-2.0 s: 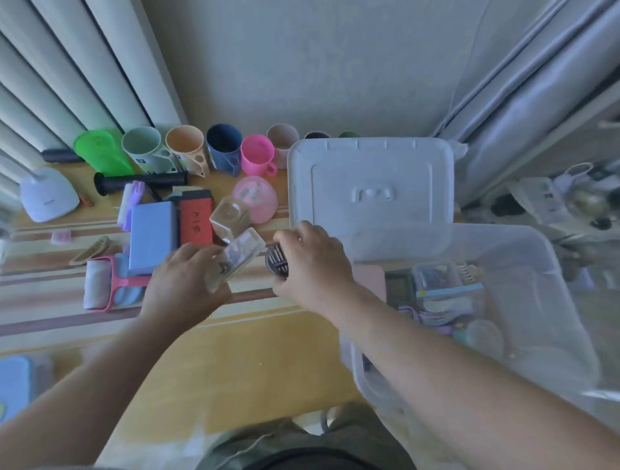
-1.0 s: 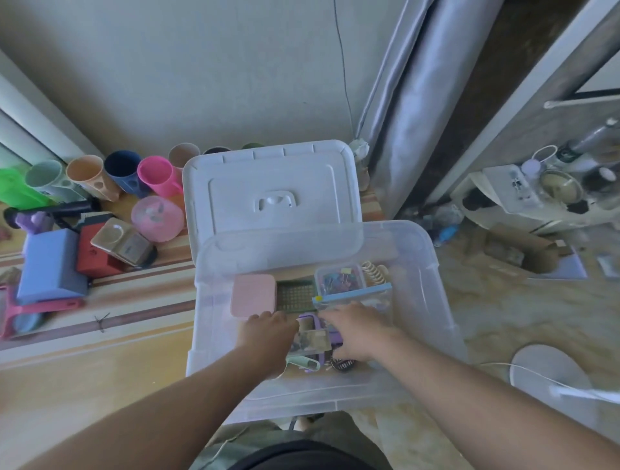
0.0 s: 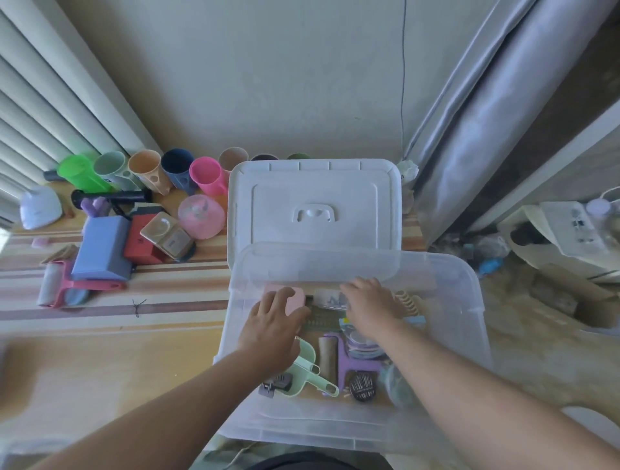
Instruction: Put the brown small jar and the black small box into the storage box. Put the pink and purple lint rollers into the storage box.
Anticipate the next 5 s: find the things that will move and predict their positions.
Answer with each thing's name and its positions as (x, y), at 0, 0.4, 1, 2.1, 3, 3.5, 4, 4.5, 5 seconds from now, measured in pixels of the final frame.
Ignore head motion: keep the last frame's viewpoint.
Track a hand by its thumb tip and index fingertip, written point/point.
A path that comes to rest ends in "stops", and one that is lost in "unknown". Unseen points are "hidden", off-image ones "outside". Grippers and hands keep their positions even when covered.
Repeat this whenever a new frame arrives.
brown jar with dark lid and purple label: (169, 236) (169, 236) (169, 236) (184, 276) (175, 245) (279, 379) stops
thin black wire clip: (138, 308) (138, 308) (138, 308) hidden (182, 261) hidden hidden hidden hidden
left hand: (292, 348)/(303, 317) (267, 293)/(277, 270) (92, 273)/(98, 252) (115, 324)/(133, 319) (176, 268)/(184, 257) (293, 328)/(304, 321) (291, 352)/(308, 340) (335, 374)/(351, 357) (241, 308)/(251, 285)
right hand: (353, 304)/(344, 293) (288, 281)/(290, 250) (140, 242)/(133, 210) (181, 298)/(197, 281) (193, 278)/(218, 235) (303, 394)/(295, 348) (323, 363)/(319, 343) (373, 384)/(367, 385) (299, 307)/(291, 300)

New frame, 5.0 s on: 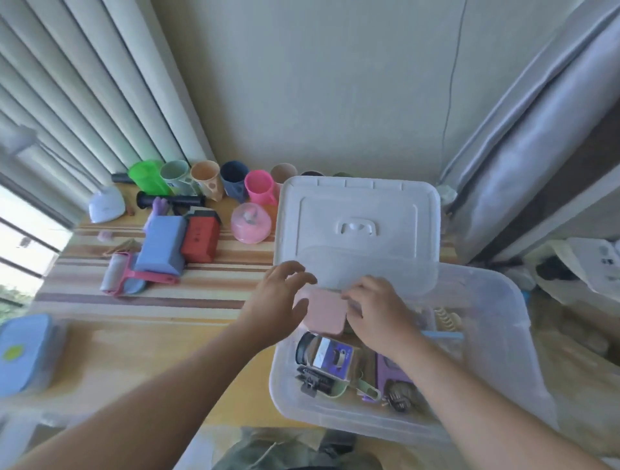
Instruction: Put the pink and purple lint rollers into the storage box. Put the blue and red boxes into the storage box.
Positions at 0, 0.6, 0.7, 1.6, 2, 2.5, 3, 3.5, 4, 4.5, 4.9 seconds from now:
pink lint roller: (127, 274) (127, 274) (127, 274) (120, 290) (147, 275) (355, 339) (362, 379) (396, 368) (412, 369) (378, 318) (360, 311)
purple lint roller: (158, 210) (158, 210) (158, 210) (138, 207) (174, 223) (378, 277) (391, 374) (387, 381) stops
left hand: (302, 301)/(312, 282) (125, 290)/(130, 266) (116, 287)/(118, 262) (105, 285)/(100, 268) (132, 281)/(131, 257) (351, 354)/(355, 303) (357, 379)/(366, 370) (376, 363)/(401, 343) (392, 366)/(421, 352) (325, 357)/(337, 333) (333, 371)/(335, 334)
right hand: (354, 306)/(345, 299) (182, 264)/(176, 249) (169, 255)/(162, 234) (160, 205)/(165, 206) (205, 228)/(210, 224) (424, 302)/(427, 294) (439, 370)/(434, 372) (407, 344)/(403, 351) (414, 371)/(401, 367) (396, 322)/(388, 309) (384, 333)/(383, 310)

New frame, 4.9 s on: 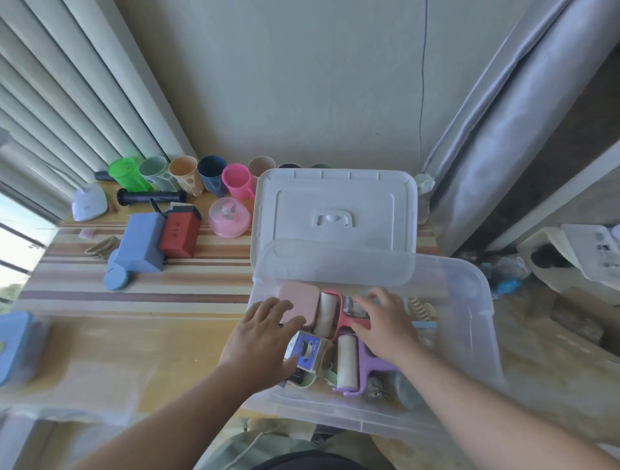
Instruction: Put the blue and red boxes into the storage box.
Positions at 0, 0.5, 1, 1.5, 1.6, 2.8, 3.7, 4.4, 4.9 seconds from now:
blue rectangular box: (141, 241) (141, 241) (141, 241) (148, 232) (147, 237) (208, 266) (351, 335) (390, 303) (402, 302)
red box with black end: (180, 233) (180, 233) (180, 233) (173, 223) (174, 222) (253, 247) (392, 348) (409, 345) (409, 345)
left hand: (295, 362)/(299, 326) (243, 297)/(237, 261) (129, 274)/(113, 243) (152, 248)/(126, 214) (151, 254)/(128, 218) (177, 305)/(182, 233) (336, 363)/(357, 302) (355, 328)/(360, 280) (353, 340)/(370, 302)
right hand: (353, 325)/(353, 301) (302, 303)/(306, 276) (164, 261)/(168, 238) (158, 236)/(181, 209) (158, 242)/(181, 208) (257, 282)/(268, 230) (403, 371)/(394, 306) (411, 332)/(415, 284) (427, 328)/(430, 277)

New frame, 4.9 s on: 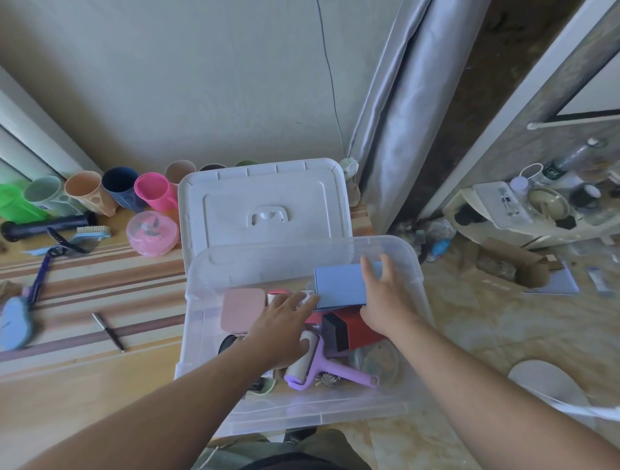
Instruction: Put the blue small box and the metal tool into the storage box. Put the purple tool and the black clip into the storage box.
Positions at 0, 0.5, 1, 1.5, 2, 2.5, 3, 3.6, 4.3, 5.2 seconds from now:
small blue oval case: (15, 324) (15, 324) (15, 324) (17, 318) (25, 328) (129, 286) (256, 340) (269, 346) (352, 306) (357, 275)
slim black and silver metal tool: (108, 330) (108, 330) (108, 328) (108, 326) (106, 318) (180, 268) (302, 344) (272, 388) stops
left hand: (303, 335)/(314, 293) (267, 325)/(278, 290) (93, 336)/(91, 304) (23, 330)/(1, 301) (40, 337)/(23, 309) (129, 322)/(101, 262) (250, 326)/(251, 307) (240, 346)/(255, 319) (296, 345)/(305, 317) (164, 322)/(165, 292)
right hand: (371, 305)/(365, 257) (336, 341)/(342, 270) (107, 301)/(110, 282) (98, 338)/(114, 326) (98, 321)/(106, 322) (181, 286)/(181, 284) (311, 354)/(316, 351) (293, 361)/(286, 313) (363, 329)/(360, 289) (219, 299)/(204, 280)

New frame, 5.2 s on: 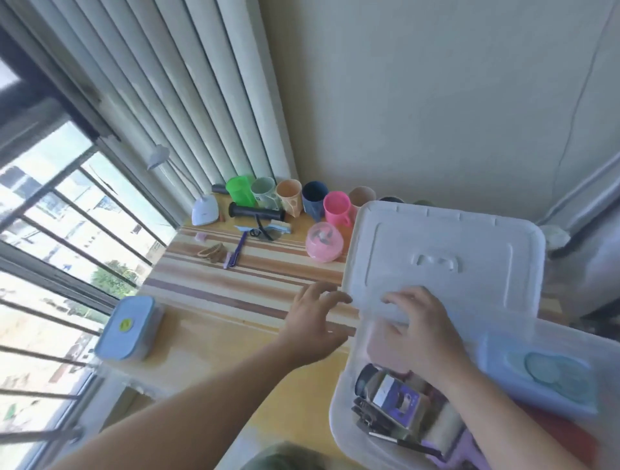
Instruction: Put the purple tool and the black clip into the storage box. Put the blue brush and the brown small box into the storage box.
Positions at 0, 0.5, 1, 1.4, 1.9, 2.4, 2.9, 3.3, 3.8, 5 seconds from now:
purple pen-like tool: (237, 249) (237, 249) (244, 245) (241, 259) (288, 267) (445, 370) (447, 415) (459, 454) outside hidden
black hair claw clip: (260, 231) (260, 231) (258, 231) (262, 242) (332, 247) (456, 451) outside hidden hidden hidden
light blue brush: (265, 228) (265, 228) (265, 228) (265, 228) (265, 228) (265, 228) (265, 228) (265, 228) (265, 228) (253, 231)
left hand: (341, 329)/(347, 302) (219, 268)/(225, 255) (239, 249)/(232, 253) (231, 267)/(227, 266) (273, 277)/(271, 272) (427, 385)/(432, 379) (435, 423)/(442, 413) (460, 463)/(460, 461) (398, 369)/(411, 356) (219, 260)/(217, 250)
right hand: (392, 329)/(383, 306) (263, 258)/(260, 247) (259, 236)/(266, 232) (262, 247)/(268, 248) (332, 256)/(340, 251) (489, 461)/(472, 447) outside outside (485, 467)/outside (260, 238)/(259, 222)

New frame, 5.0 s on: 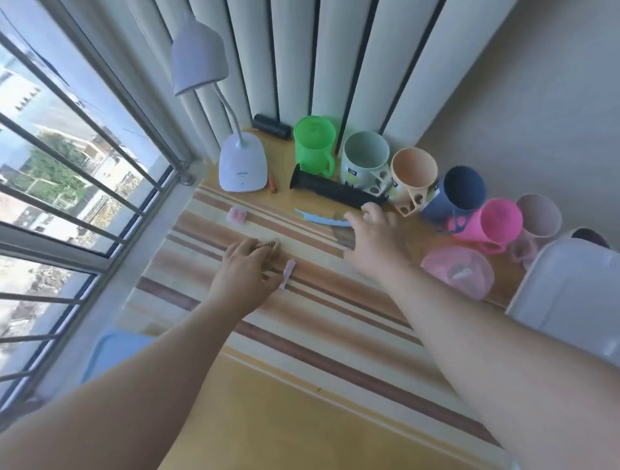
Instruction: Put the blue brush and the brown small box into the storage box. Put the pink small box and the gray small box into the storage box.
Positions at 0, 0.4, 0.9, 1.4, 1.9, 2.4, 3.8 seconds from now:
light blue brush: (326, 220) (328, 228) (334, 297) outside outside outside hidden
tan hair claw clip: (266, 252) (292, 289) (287, 346) outside outside outside hidden
left hand: (280, 275)/(272, 251) (291, 303)/(289, 301) (293, 368)/(294, 354) outside outside outside (259, 312)/(272, 289)
right hand: (352, 250)/(348, 217) (368, 245)/(347, 224) (370, 315)/(355, 309) outside outside outside (349, 308)/(356, 272)

